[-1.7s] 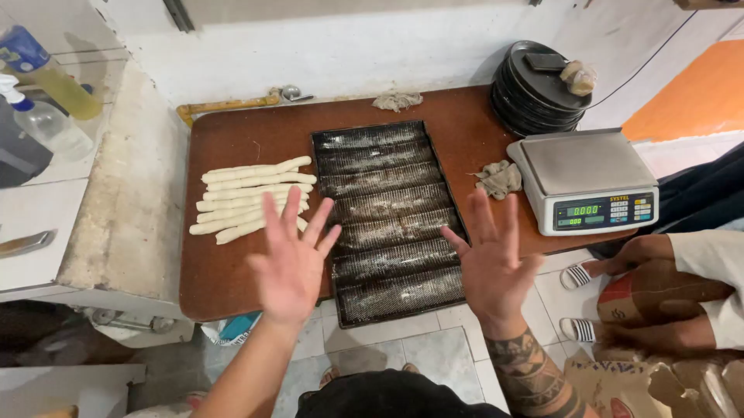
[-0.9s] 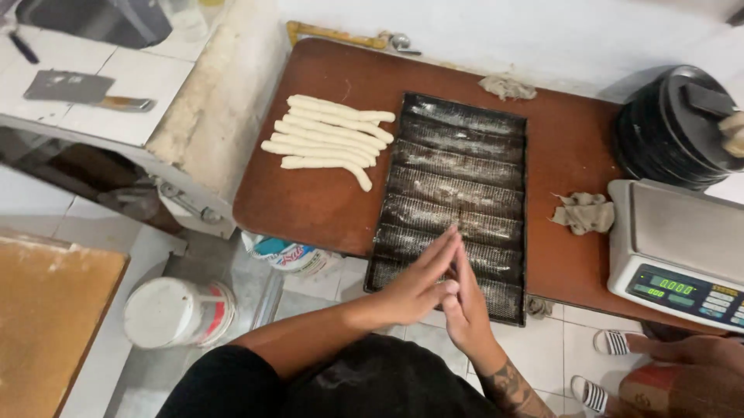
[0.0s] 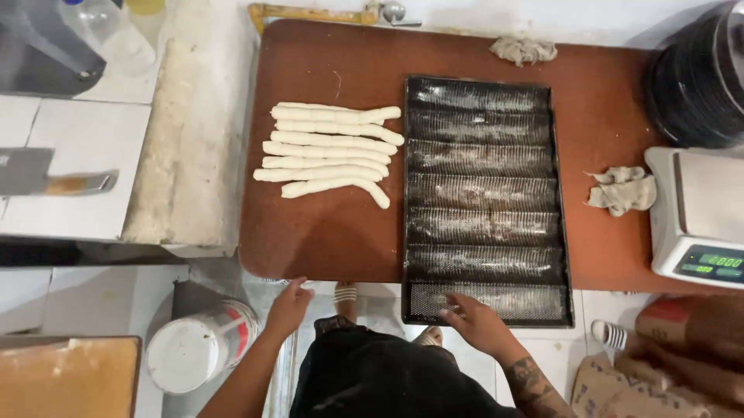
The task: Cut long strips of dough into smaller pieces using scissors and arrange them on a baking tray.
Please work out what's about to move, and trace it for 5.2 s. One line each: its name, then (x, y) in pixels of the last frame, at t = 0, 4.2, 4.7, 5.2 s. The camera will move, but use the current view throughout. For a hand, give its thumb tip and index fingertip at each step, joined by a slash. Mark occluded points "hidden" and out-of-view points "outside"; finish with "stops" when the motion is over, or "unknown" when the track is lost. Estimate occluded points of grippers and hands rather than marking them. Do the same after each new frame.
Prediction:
blue-handled scissors: hidden outside outside (573, 106)
right hand: (443, 315)/(447, 296) outside outside (649, 164)/(660, 164)

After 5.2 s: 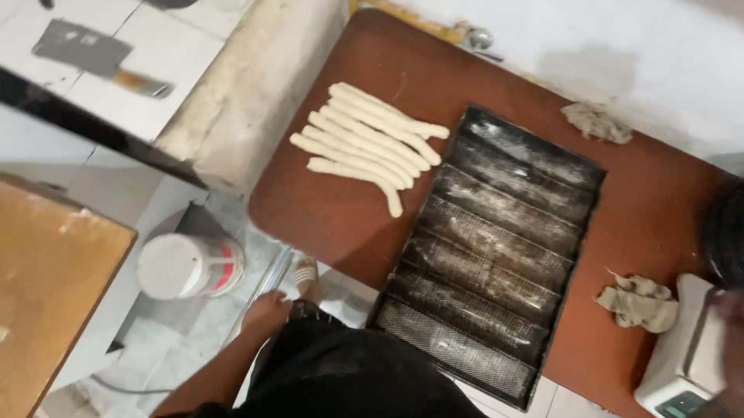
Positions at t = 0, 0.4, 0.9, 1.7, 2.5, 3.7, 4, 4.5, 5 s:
blue-handled scissors: (615, 214) (436, 298) (397, 321) (362, 260) (294, 241) (326, 244) (341, 260) (356, 245) (364, 237)
dough strip: (360, 174) (360, 174) (377, 189) (338, 226) (341, 224) (329, 222) (336, 217) (360, 223) (379, 220)
left hand: (290, 298)/(285, 300) (319, 194)/(315, 173) (356, 214)/(352, 204) (288, 217)/(294, 201) (298, 225)/(304, 213) (319, 229)/(324, 220) (324, 229)/(335, 207) (351, 229)/(357, 221) (330, 217)/(339, 200)
right hand: (675, 302)/(686, 307) (458, 318)/(432, 310) (408, 339)/(391, 332) (356, 281)/(356, 276) (287, 250)/(290, 253) (322, 252)/(319, 255) (334, 276)/(335, 276) (357, 247)/(350, 253) (353, 253)/(355, 249)

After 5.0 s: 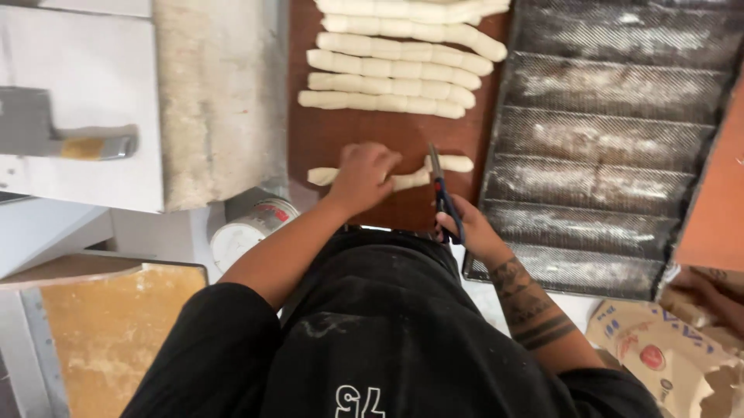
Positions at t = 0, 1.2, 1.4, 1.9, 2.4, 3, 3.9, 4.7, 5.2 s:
blue-handled scissors: (441, 192) (390, 157) (398, 153) (399, 147) (433, 153) (441, 146) (442, 148) (369, 125) (403, 137)
dough strip: (381, 103) (386, 102) (386, 102) (415, 103) (426, 104) (441, 121) stops
left hand: (389, 176)/(393, 154) (346, 132)/(337, 107) (356, 117)/(351, 102) (365, 132)/(342, 135) (402, 133)/(395, 120) (394, 176)/(390, 159) (363, 110)/(353, 94) (331, 119)/(324, 97) (371, 116)/(368, 100)
right hand: (435, 215)/(434, 206) (391, 167)/(388, 167) (400, 158)/(395, 162) (398, 164)/(404, 167) (433, 164)/(429, 163) (448, 160)/(456, 171) (436, 165)/(433, 161) (367, 143)/(372, 147) (405, 144)/(400, 150)

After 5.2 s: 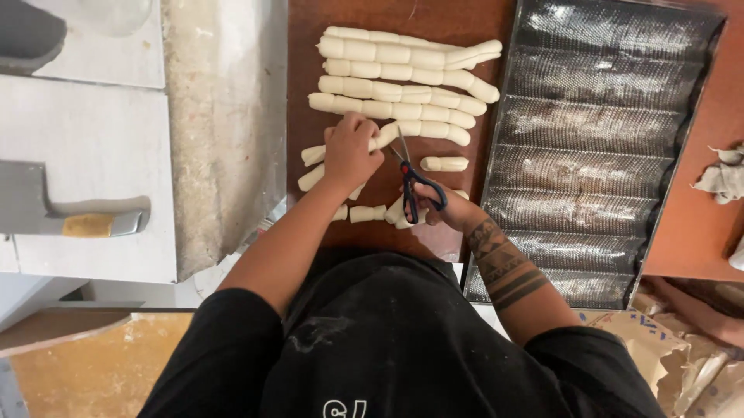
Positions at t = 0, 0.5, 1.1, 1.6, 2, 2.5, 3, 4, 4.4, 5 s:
blue-handled scissors: (409, 175) (412, 170) (444, 181) (448, 170) (462, 172) (381, 161) (386, 146) (418, 153) (439, 168) (447, 152)
dough strip: (412, 128) (416, 128) (430, 130) (436, 141) (449, 140) (449, 140) (449, 140) (449, 140) (449, 140) hidden
dough strip: (392, 110) (392, 110) (392, 110) (392, 110) (392, 110) (402, 109) (398, 108) (438, 111) (436, 112) (439, 120)
left hand: (375, 153)/(373, 138) (360, 157)/(361, 141) (401, 146)/(403, 136) (400, 171)/(402, 161) (383, 169)/(377, 167) (342, 127)/(334, 108) (329, 129)/(323, 112) (370, 155)/(363, 140) (409, 129)/(398, 108) (413, 145)/(412, 130)
right hand: (413, 183)/(405, 186) (412, 184)/(412, 185) (447, 191)/(438, 191) (454, 178)/(450, 185) (458, 192)/(457, 193) (395, 166)/(380, 176) (388, 161)/(385, 160) (418, 171)/(416, 169) (443, 179)/(430, 177) (460, 158)/(439, 160)

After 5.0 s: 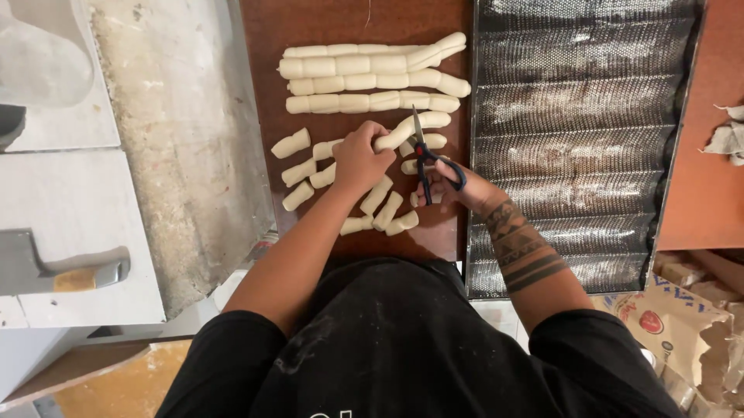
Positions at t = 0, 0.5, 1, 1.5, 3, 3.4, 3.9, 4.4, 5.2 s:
blue-handled scissors: (422, 156) (425, 160) (349, 151) (380, 154) (419, 137) (440, 144) (429, 147) (464, 166) (473, 230)
dough strip: (410, 124) (426, 121) stops
dough strip: (372, 102) (372, 102) (376, 102) (386, 101) (422, 103) (432, 102) stops
dough strip: (372, 64) (372, 64) (372, 64) (372, 64) (372, 64) (372, 64) (380, 61) (416, 56) (391, 203)
left hand: (387, 154)/(384, 139) (336, 136)/(330, 125) (318, 130)/(311, 114) (327, 122)/(308, 108) (388, 124)/(394, 104) (358, 96)/(349, 76) (324, 98)/(312, 71) (389, 45)/(372, 47) (338, 226)/(333, 208)
right hand: (434, 161)/(418, 163) (426, 182)/(420, 170) (355, 155)/(360, 176) (382, 170)/(379, 172) (420, 146)/(412, 157) (430, 164)/(431, 160) (417, 170)/(421, 161) (449, 180)/(452, 180) (457, 237)/(456, 236)

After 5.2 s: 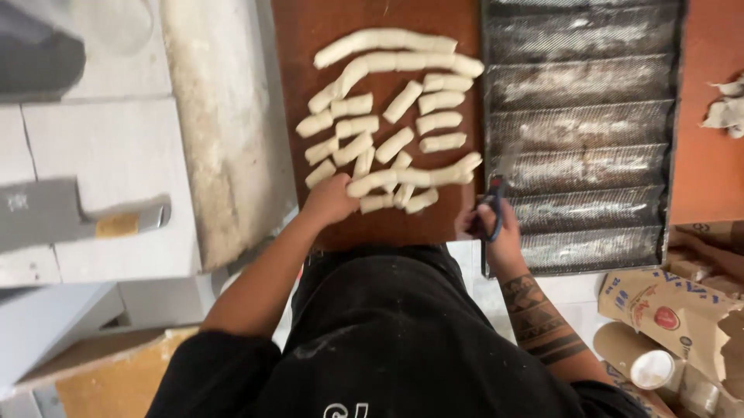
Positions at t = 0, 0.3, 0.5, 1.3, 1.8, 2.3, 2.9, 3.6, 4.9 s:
blue-handled scissors: (494, 197) (390, 235) (369, 227) (403, 218) (393, 214) (418, 205) (438, 208) (434, 192) (462, 167)
dough strip: (413, 176) (399, 174) (397, 173) (418, 168) (414, 168) (437, 160) stops
left hand: (362, 200)/(355, 185) (348, 207)/(338, 186) (343, 206)/(336, 186) (376, 166)/(350, 118) (367, 191)/(362, 177) (362, 170)/(356, 146) (404, 175)/(404, 159) (405, 175)/(411, 162) (378, 83)/(382, 76)
right hand: (479, 204)/(477, 206) (394, 251)/(385, 238) (377, 237)/(367, 236) (403, 237)/(400, 237) (400, 223)/(392, 230) (417, 224)/(420, 227) (446, 220)/(435, 229) (441, 201)/(433, 214) (458, 185)/(460, 166)

